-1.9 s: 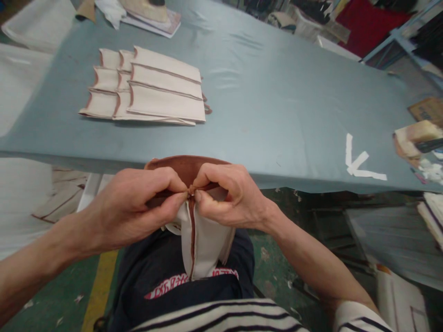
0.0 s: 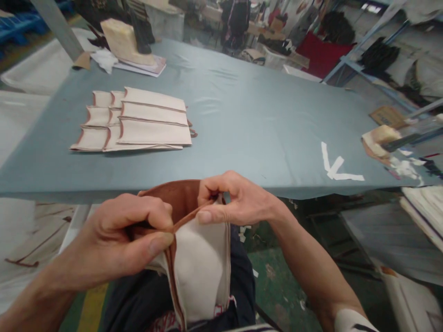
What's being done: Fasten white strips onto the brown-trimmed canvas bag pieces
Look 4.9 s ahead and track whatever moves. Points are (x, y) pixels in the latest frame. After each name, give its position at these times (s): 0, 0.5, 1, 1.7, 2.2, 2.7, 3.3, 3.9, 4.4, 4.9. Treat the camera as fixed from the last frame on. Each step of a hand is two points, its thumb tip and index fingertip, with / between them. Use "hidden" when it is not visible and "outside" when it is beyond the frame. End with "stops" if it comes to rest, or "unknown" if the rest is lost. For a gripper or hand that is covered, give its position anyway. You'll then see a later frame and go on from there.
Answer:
cream canvas bag with brown trim: (197, 263) (187, 262) (179, 264) (167, 276) (167, 274) (165, 275) (165, 277) (161, 284) (141, 288) (141, 281)
left hand: (173, 223)/(152, 249) (148, 222)/(120, 255) unknown
right hand: (186, 235)/(209, 214) (211, 204)/(219, 207) (188, 220)/(201, 217) (156, 237)/(182, 221) (172, 223)/(175, 225) (171, 216)/(175, 224) (169, 222)/(174, 223) (169, 227)/(171, 228) (157, 233)/(164, 234) (167, 219)/(163, 230)

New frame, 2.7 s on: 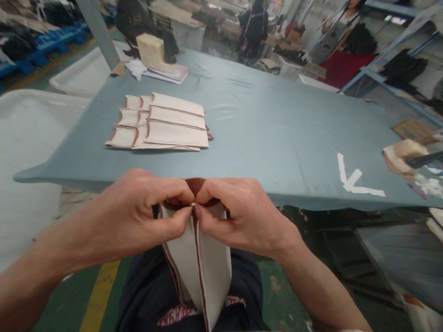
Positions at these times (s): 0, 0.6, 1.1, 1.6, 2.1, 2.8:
cream canvas bag with brown trim: (197, 256) (193, 259) (192, 264) (177, 264) (175, 260) (174, 261)
left hand: (185, 210)/(181, 221) (189, 209)/(186, 221) (181, 208)/(181, 222) (193, 219)/(168, 229) (180, 212)/(176, 225) (176, 213)/(162, 231)
right hand: (201, 207)/(205, 213) (198, 212)/(201, 213) (199, 215)/(201, 217) (190, 219)/(196, 221) (197, 209)/(193, 219) (182, 215)/(188, 219)

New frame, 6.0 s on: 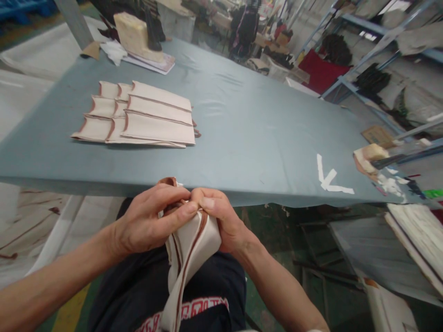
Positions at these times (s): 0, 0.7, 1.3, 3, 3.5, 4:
cream canvas bag with brown trim: (190, 249) (198, 251) (187, 246) (67, 297) outside outside
left hand: (178, 205)/(190, 201) (199, 194)/(187, 216) (211, 188)/(178, 217) (51, 247)/(11, 303) unknown
right hand: (195, 201)/(200, 215) (203, 206)/(213, 218) (199, 210)/(202, 225) (97, 203)/(109, 210) (185, 172)/(193, 184) (158, 129)/(162, 120)

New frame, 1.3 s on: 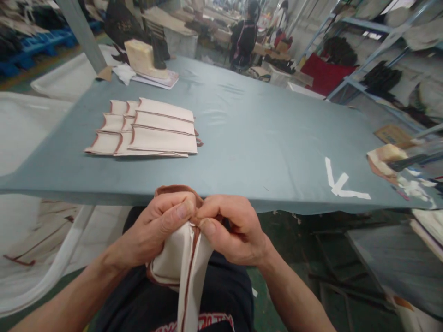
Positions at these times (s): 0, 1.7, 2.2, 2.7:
cream canvas bag with brown trim: (183, 258) (69, 307) outside outside
left hand: (201, 201)/(174, 228) (57, 258)/(20, 312) unknown
right hand: (193, 221)/(196, 236) (101, 215)/(113, 220) (186, 181)/(195, 192) (162, 140)/(165, 131)

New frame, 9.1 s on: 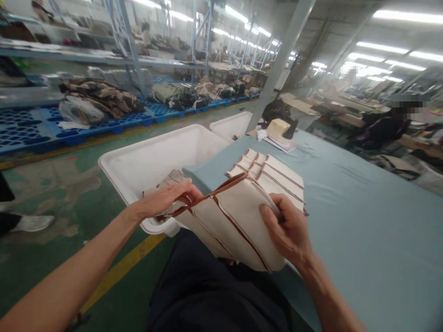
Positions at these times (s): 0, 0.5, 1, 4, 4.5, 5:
cream canvas bag with brown trim: (225, 226) (240, 226) (243, 200) hidden hidden (318, 286)
white fabric strip: hidden hidden hidden outside outside (386, 265)
left hand: (198, 184)/(203, 207) (235, 202)/(234, 215) (242, 200)/(239, 204) unknown
right hand: (261, 206)/(262, 212) (261, 224)/(255, 229) (247, 208)/(253, 210) outside outside (395, 262)/(376, 273)

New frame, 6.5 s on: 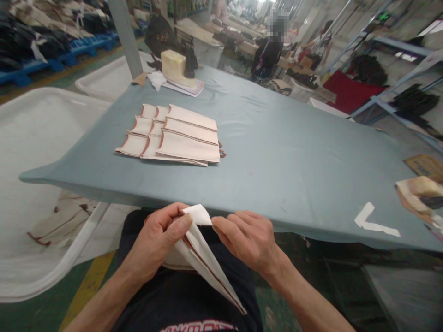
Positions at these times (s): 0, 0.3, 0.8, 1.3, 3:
cream canvas bag with brown trim: (197, 254) (203, 258) (202, 256) (203, 268) (155, 268)
white fabric strip: (201, 216) (203, 219) (211, 221) (199, 217) (165, 244)
left hand: (194, 214)/(193, 227) (201, 214)/(192, 221) (198, 208)/(187, 215) (197, 220)/(193, 229) (137, 224)/(154, 256)
right hand: (216, 222)/(213, 228) (220, 225)/(215, 229) (223, 230)/(229, 243) (186, 220)/(192, 223) (158, 252)/(173, 258)

